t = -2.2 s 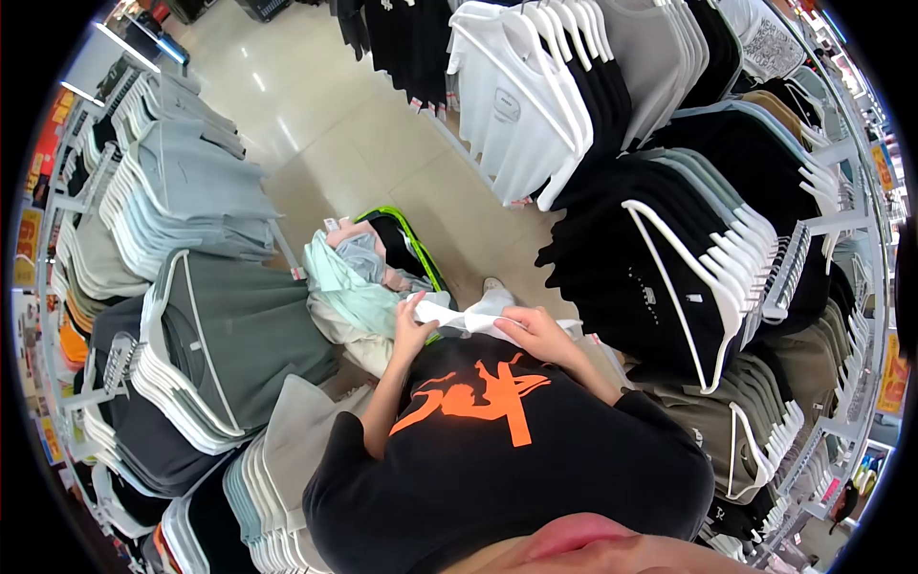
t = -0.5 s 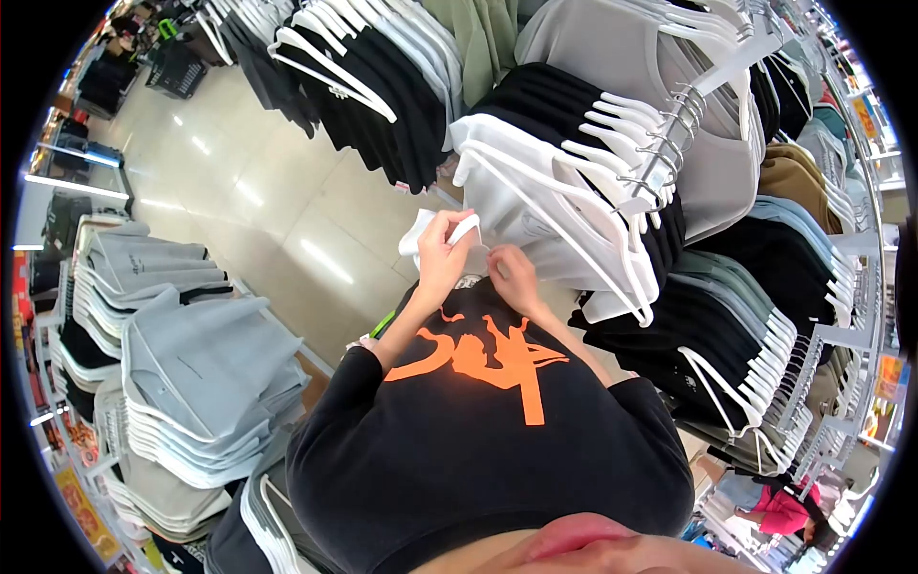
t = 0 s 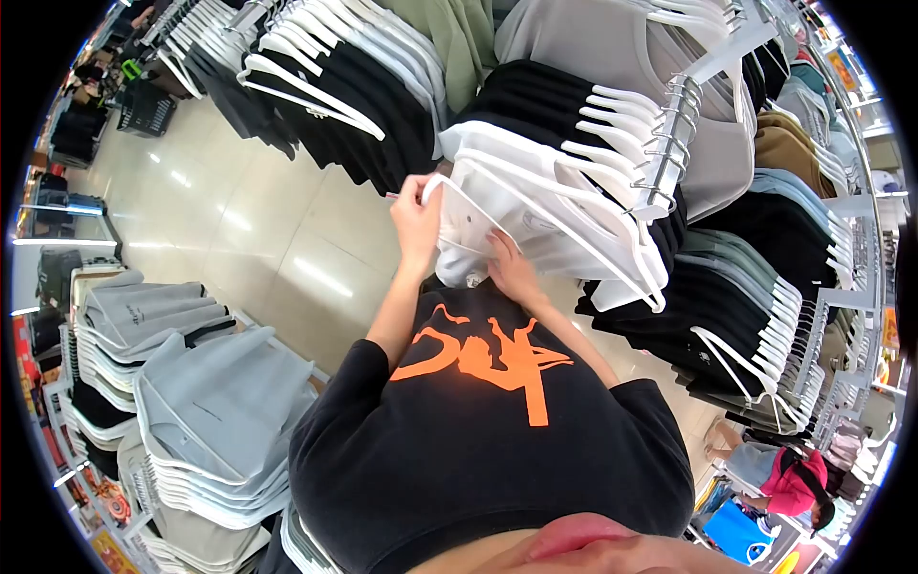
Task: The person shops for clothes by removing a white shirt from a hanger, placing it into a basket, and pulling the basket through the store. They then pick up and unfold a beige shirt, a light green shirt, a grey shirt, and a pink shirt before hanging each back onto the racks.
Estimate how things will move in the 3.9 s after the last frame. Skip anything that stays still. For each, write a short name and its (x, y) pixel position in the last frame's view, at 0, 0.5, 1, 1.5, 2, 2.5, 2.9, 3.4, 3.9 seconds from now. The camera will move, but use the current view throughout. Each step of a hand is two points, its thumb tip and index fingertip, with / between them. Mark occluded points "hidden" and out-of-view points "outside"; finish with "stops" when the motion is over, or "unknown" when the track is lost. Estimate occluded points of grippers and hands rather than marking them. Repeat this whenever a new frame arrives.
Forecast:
white T-shirt: (462, 241) (476, 226) (478, 201) (505, 200) (550, 252) (559, 249) (545, 242) (527, 239) (520, 224)
white plastic hanger: (562, 218) (568, 212) (569, 231) (585, 244) (575, 241) (585, 225) (573, 212) (550, 212) (540, 191)
left hand: (440, 185)/(436, 181) (457, 141)/(452, 140) (585, 195)/(580, 186) (634, 242)/(627, 214) (637, 234)/(622, 212) (594, 222)/(582, 193) (505, 180)/(503, 167) (441, 185)/(437, 186) (458, 238)/(445, 227)
right hand: (492, 263)/(491, 236) (561, 226)/(552, 207) (538, 234)/(537, 225) (542, 246)/(552, 235) (627, 334)/(637, 329) (657, 297)/(658, 287) (667, 264)/(672, 254) (622, 250)/(630, 250) (617, 253)/(626, 255)

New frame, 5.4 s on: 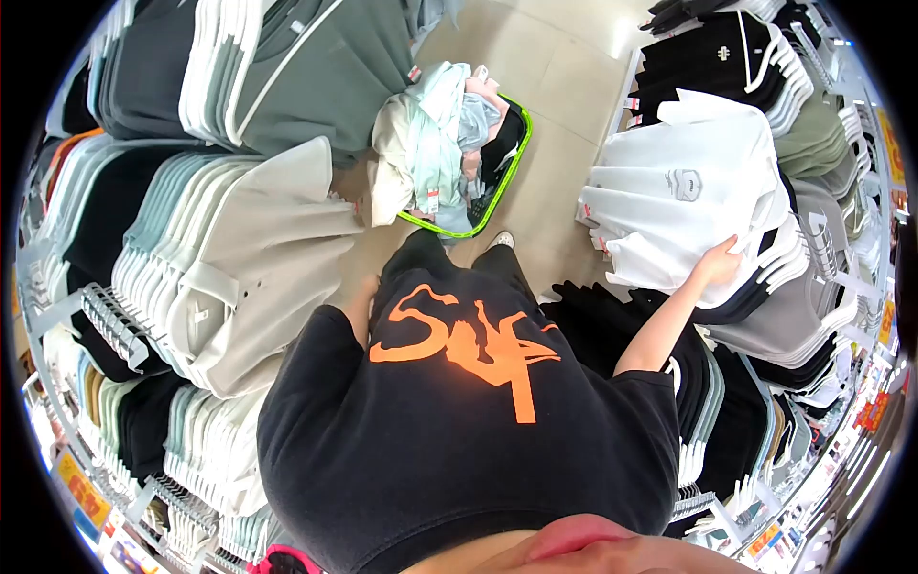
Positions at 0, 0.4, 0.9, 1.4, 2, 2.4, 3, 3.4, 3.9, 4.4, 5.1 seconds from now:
black shopping basket with green handles: (462, 165) (462, 165) (462, 165) (462, 165) (462, 165) (462, 165) (477, 146) (471, 135) (465, 126) (463, 137) (457, 140)
cream beige shirt: (389, 158) (389, 158) (389, 158) (389, 158) (389, 158) (389, 158) (389, 158) (389, 158) (408, 147) (426, 125) (429, 135)
right hand: (733, 235)/(733, 253) (517, 265)/(524, 259) (498, 253)/(502, 247) (521, 288)/(521, 284) (500, 305)/(500, 302) (512, 298)/(511, 295) (579, 228)/(582, 212) (501, 199)/(497, 185) (507, 192)/(508, 185) (517, 188)/(513, 181) (522, 122)/(513, 125)

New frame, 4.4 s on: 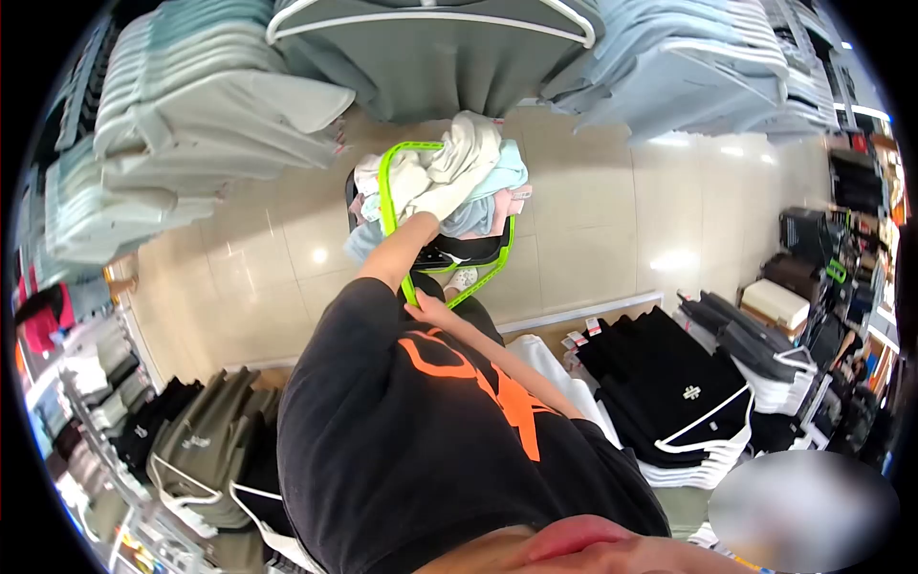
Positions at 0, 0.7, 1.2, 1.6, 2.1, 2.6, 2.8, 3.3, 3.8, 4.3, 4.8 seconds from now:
black shopping basket with green handles: (438, 218) (425, 219) (462, 234) (465, 240) (457, 226) (406, 223) (354, 234) (264, 263) (195, 282) (158, 299) (133, 311)
left hand: (444, 233)/(444, 227) (462, 242)/(435, 215) (578, 250)/(556, 226) (613, 258)/(600, 232) (635, 222)/(622, 208) (565, 194)/(549, 188) (506, 188)/(487, 182) (343, 236)/(357, 253) (211, 256)/(226, 260) (151, 278)/(164, 277) (118, 291)/(128, 291)
right hand: (405, 307)/(414, 295) (460, 282)/(455, 273) (593, 170)/(571, 155) (600, 184)/(594, 184) (621, 156)/(618, 155) (535, 132)/(536, 134) (473, 124)/(473, 127) (306, 168)/(309, 169) (193, 203)/(196, 202) (138, 239)/(142, 236) (108, 262)/(109, 259)

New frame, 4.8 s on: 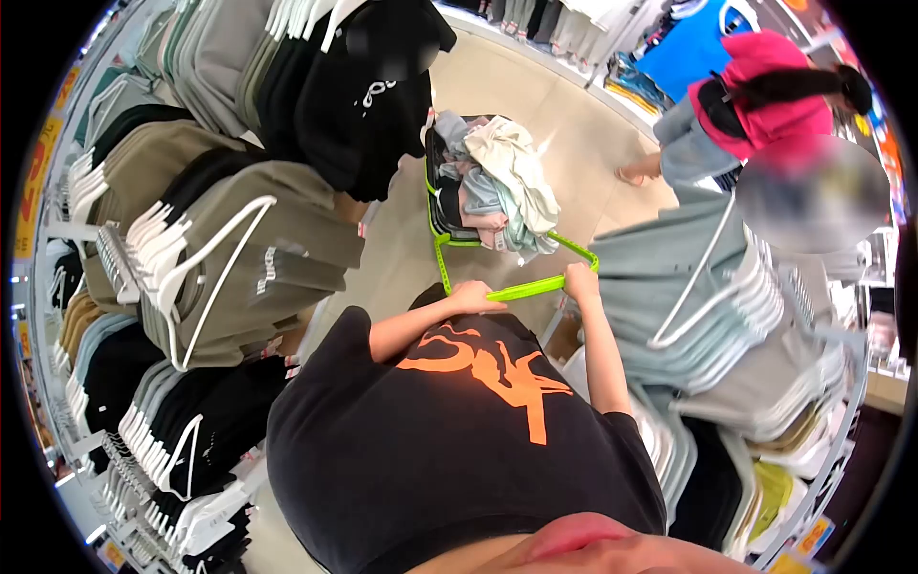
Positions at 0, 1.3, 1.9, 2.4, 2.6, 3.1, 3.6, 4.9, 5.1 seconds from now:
black shopping basket with green handles: (485, 187) outside outside outside outside outside outside outside outside
left hand: (504, 309)/(491, 302) (495, 32)/(488, 38) (508, 3)/(504, 10) outside outside outside outside outside outside
right hand: (568, 275)/(570, 277) (540, 23)/(539, 25) outside outside outside outside outside outside outside

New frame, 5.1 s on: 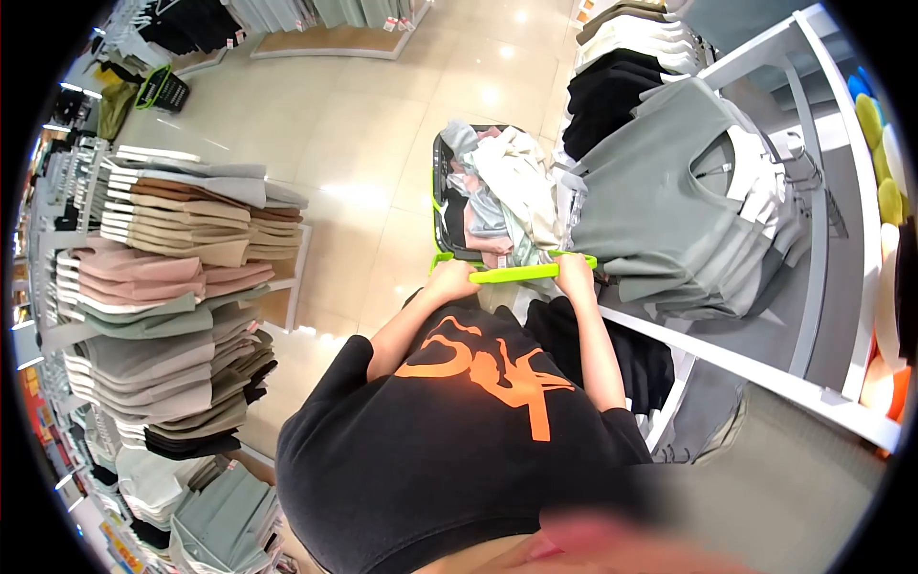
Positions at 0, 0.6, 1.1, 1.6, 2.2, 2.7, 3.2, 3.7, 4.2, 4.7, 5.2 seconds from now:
black shopping basket with green handles: (496, 198) (488, 172) (483, 147) (476, 139) (450, 222) (418, 286) (417, 304) (430, 248) (438, 169) (417, 117) (380, 89)
left hand: (477, 287)/(475, 280) (474, 244)/(467, 241) (464, 241)/(460, 237) (426, 257)/(425, 252) (356, 343)/(354, 340) (350, 412)/(351, 408) (395, 435)/(396, 428) (477, 401)/(470, 395) (558, 260)/(543, 269) (548, 153)/(536, 166) (496, 84)/(486, 100)
right hand: (558, 269)/(558, 268) (553, 235)/(555, 234) (545, 234)/(546, 234) (501, 261)/(504, 257) (429, 370)/(432, 358) (423, 433)/(423, 424) (470, 434)/(470, 429) (544, 357)/(543, 355) (593, 194)/(591, 191) (572, 97)/(572, 98) (512, 37)/(512, 39)

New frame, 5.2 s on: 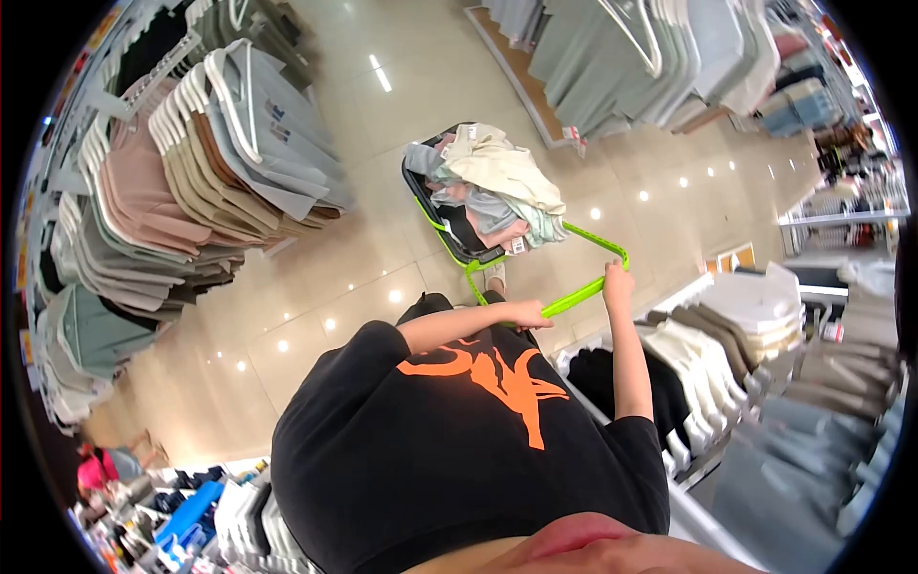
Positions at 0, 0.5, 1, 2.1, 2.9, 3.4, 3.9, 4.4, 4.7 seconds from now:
black shopping basket with green handles: (473, 195) (440, 144) (413, 118) (364, 44) (369, 27) (379, 40) stops
cream beige shirt: (499, 166) (499, 166) (499, 166) (499, 166) (499, 166) (402, 48) (390, 38) outside outside
left hand: (552, 325)/(534, 328) (512, 247)/(498, 253) (450, 224)/(450, 223) (355, 69)/(350, 69) (350, 28)/(344, 19) (391, 53)/(373, 61) (373, 59)/(373, 58) outside outside
right hand: (610, 272)/(609, 272) (571, 199)/(573, 202) (525, 192)/(527, 190) (415, 59)/(423, 58) (399, 19)/(398, 2) (439, 92)/(445, 90) (478, 92)/(478, 96) outside (327, 9)/(310, 13)

